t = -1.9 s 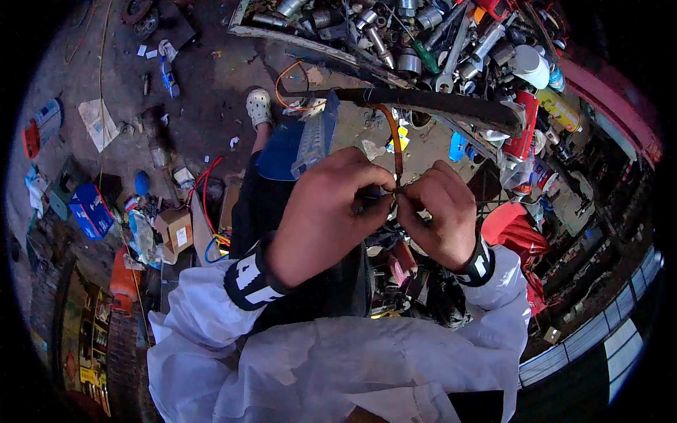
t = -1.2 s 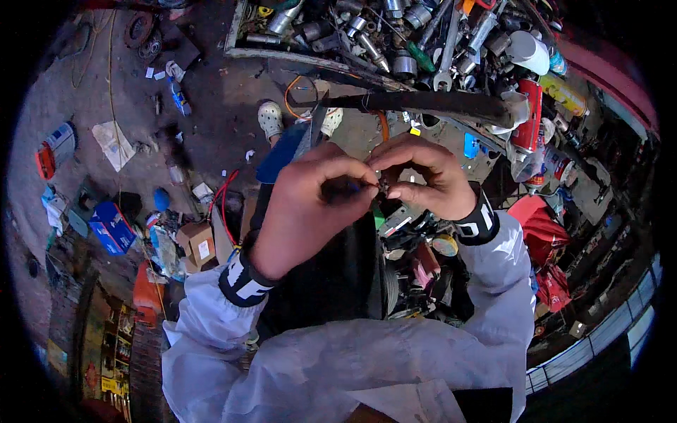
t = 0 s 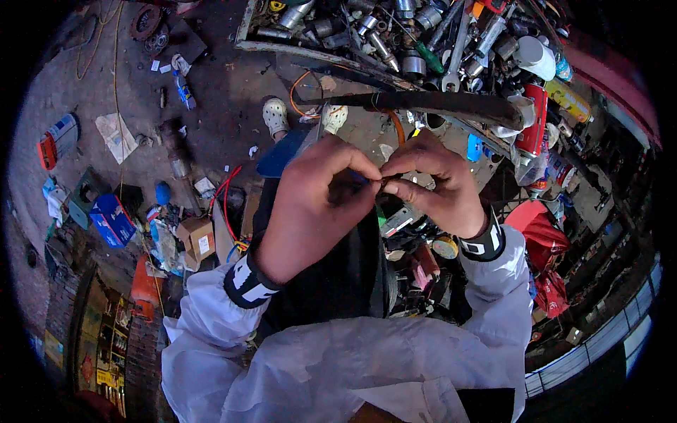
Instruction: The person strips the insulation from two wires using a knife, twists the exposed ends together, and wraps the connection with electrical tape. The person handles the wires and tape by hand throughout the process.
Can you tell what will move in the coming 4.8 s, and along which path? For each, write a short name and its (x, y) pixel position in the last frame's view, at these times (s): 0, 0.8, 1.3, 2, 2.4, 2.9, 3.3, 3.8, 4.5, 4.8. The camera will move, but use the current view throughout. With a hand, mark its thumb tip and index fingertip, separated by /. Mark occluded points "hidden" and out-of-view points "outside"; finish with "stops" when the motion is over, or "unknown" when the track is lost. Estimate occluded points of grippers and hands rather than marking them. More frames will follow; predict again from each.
orange cable with exposed wires: (399, 129) (401, 129) (401, 145) (392, 146) (392, 136) hidden hidden hidden hidden hidden
blue work lamp: (289, 150) (301, 147) (328, 123) (325, 118) (324, 115) (306, 136) (344, 145) (323, 137) (349, 125) (334, 136)
beige masking tape roll: hidden hidden hidden (556, 14) (556, 14) (556, 14) (549, 8) (537, 2) (545, 1) outside
left hand: (368, 190)/(370, 176) (367, 193)/(374, 172) (356, 193)/(364, 175) (351, 203)/(360, 191) (349, 200)/(349, 187) (364, 227)/(373, 199) (372, 234)/(371, 209) (350, 227)/(347, 208) (379, 217)/(378, 198) (361, 217)/(362, 204)
right hand: (390, 189)/(389, 172) (389, 187)/(388, 174) (383, 200)/(378, 182) (358, 182)/(349, 186) (383, 176)/(359, 177) (566, 86)/(559, 81) (557, 20)/(561, 14) (537, 10)/(542, 7) (546, 8)/(553, 3) unknown

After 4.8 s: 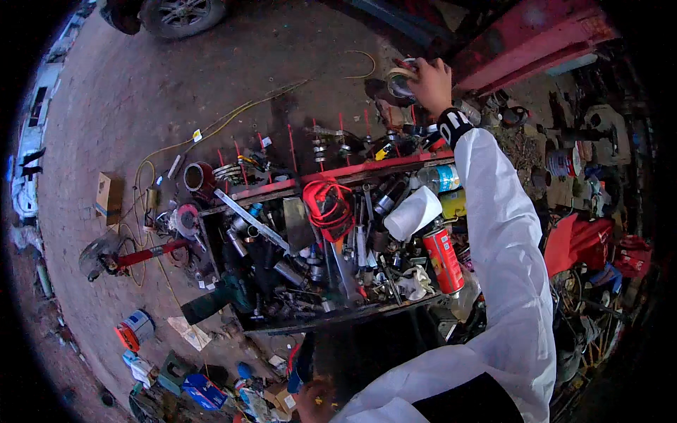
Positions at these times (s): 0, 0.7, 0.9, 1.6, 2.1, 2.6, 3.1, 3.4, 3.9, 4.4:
beige masking tape roll: (401, 79) (364, 115) (365, 115) (379, 131) stops
black electrical tape roll: hidden hidden hidden (421, 113) (439, 89) (403, 384) outside outside outside outside
left hand: (328, 392)/(324, 387) (325, 390)/(320, 387) (325, 389)/(320, 387) (325, 391)/(321, 386) (327, 393)/(321, 388) (323, 380)/(314, 374) (322, 374)/(321, 365) outside outside outside
right hand: (407, 83)/(413, 68) (375, 131)/(367, 121) (375, 134)/(372, 118) (415, 134)/(419, 122) (457, 95)/(450, 96) (438, 392)/(405, 367) outside outside outside outside

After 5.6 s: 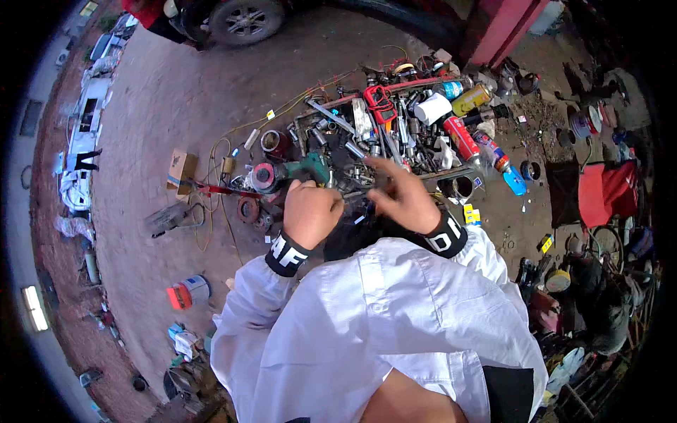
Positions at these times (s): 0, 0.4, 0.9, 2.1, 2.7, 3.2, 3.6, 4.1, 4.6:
strip of black electrical tape: hidden hidden (355, 222) (429, 207) (402, 212) (424, 230) (445, 237) (455, 228) (448, 233)
left hand: (340, 205)/(336, 199) (342, 228)/(336, 226) (343, 234)/(343, 223) (355, 202)/(357, 189) (379, 234)/(379, 224) (415, 237)/(414, 231) (436, 240)/(440, 237) (447, 248)/(438, 236) (441, 241)/(438, 234)
right hand: (376, 198)/(371, 161) (352, 235)/(344, 210) (361, 234)/(360, 222) (432, 191)/(425, 191) (414, 215)/(405, 200) (432, 230)/(423, 222) (448, 234)/(441, 228) (456, 230)/(451, 224) (455, 232)/(447, 230)

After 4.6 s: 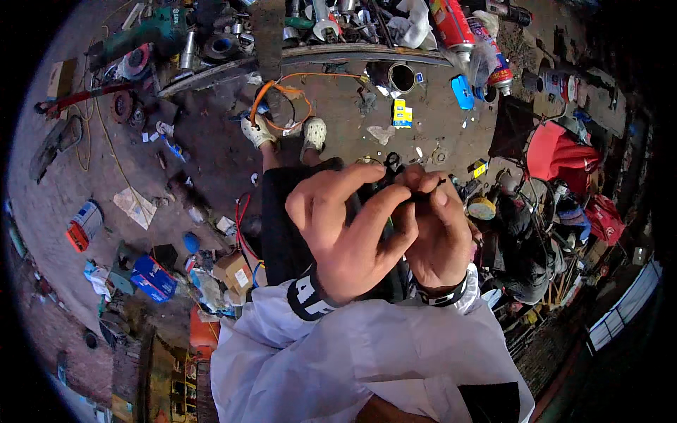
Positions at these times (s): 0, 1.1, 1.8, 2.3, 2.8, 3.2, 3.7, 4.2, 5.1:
orange cable with exposed wires: (259, 97) (259, 97) (259, 97) (259, 97) (271, 101) (283, 101) (248, 116) stops
blue work lamp: hidden hidden hidden hidden hidden (237, 123) (206, 166) (205, 146) (206, 157)
strip of black electrical tape: (423, 194) (402, 175) (397, 175) (405, 163) (363, 155) (317, 153) (271, 175) (254, 173) (258, 175)
left hand: (401, 205)/(399, 192) (382, 200)/(376, 183) (374, 187)/(369, 170) (297, 174)/(295, 168) (269, 143)/(249, 132) (263, 133)/(254, 115) (237, 179)/(239, 160) (246, 177)/(243, 172) (246, 179)/(242, 173)
right hand: (440, 197)/(420, 184) (398, 186)/(397, 167) (388, 185)/(389, 179) (422, 166)/(428, 162) (379, 164)/(383, 157) (331, 165)/(334, 153) (276, 182)/(280, 175) (255, 179)/(261, 175) (260, 178)/(264, 176)

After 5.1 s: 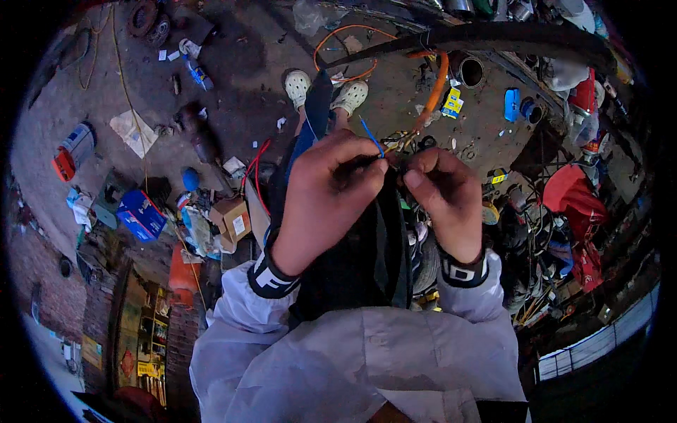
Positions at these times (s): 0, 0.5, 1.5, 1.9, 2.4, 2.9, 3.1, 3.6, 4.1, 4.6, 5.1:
orange cable with exposed wires: (435, 95) (436, 96) (430, 95) (419, 98) (418, 93) (419, 95) (421, 95) (417, 95) (398, 92) (404, 96) (408, 96)
blue work lamp: (315, 111) (330, 111) (331, 116) (319, 120) (315, 117) (310, 118) (319, 115) (311, 117) (304, 120) (307, 115) (309, 122)
strip of black electrical tape: (400, 169) (405, 163) (402, 156) (386, 150) (385, 146) (364, 139) (362, 135) (368, 122) (356, 128) (350, 120) (361, 115)
left hand: (379, 167)/(375, 157) (392, 174)/(382, 167) (387, 166)/(377, 169) (373, 165)/(368, 161) (367, 163)/(363, 155) (371, 163)/(363, 158) (372, 164)/(366, 157) (369, 165)/(365, 158) (351, 162)/(345, 150) (362, 158)/(352, 153) (364, 159)/(358, 147)
right hand: (404, 176)/(408, 173) (401, 178)/(410, 177) (399, 179)/(411, 169) (394, 166)/(400, 156) (396, 152)/(403, 139) (397, 147)/(377, 149) (393, 152)/(370, 153) (382, 148)/(372, 144) (367, 134)/(359, 130) (382, 129)/(365, 122) (378, 146)/(399, 138)

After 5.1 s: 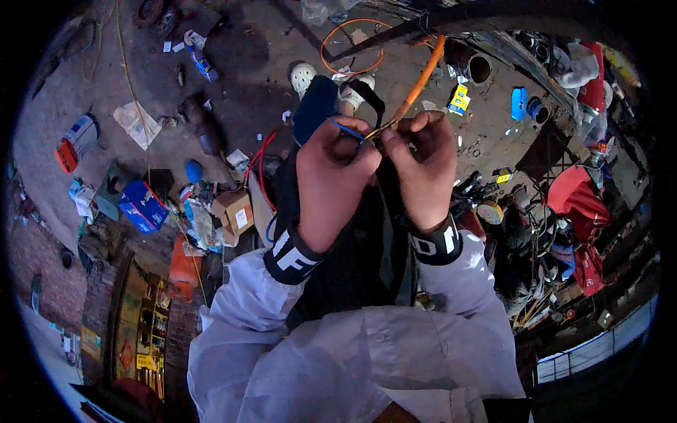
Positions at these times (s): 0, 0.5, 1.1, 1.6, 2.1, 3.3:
blue work lamp: (316, 108) (357, 114) (339, 108) (324, 107) (343, 107) (328, 101)
strip of black electrical tape: (371, 102) (401, 110) (396, 116) (397, 124) (400, 135) hidden
left hand: (373, 147)/(367, 135) (390, 162)/(393, 154) (389, 165)/(394, 155) (386, 163)/(393, 154) stops
right hand: (387, 134)/(409, 127) (409, 146)/(413, 134) (412, 160)/(425, 153) (413, 169)/(422, 153) (421, 172)/(423, 157) (415, 158)/(397, 137)

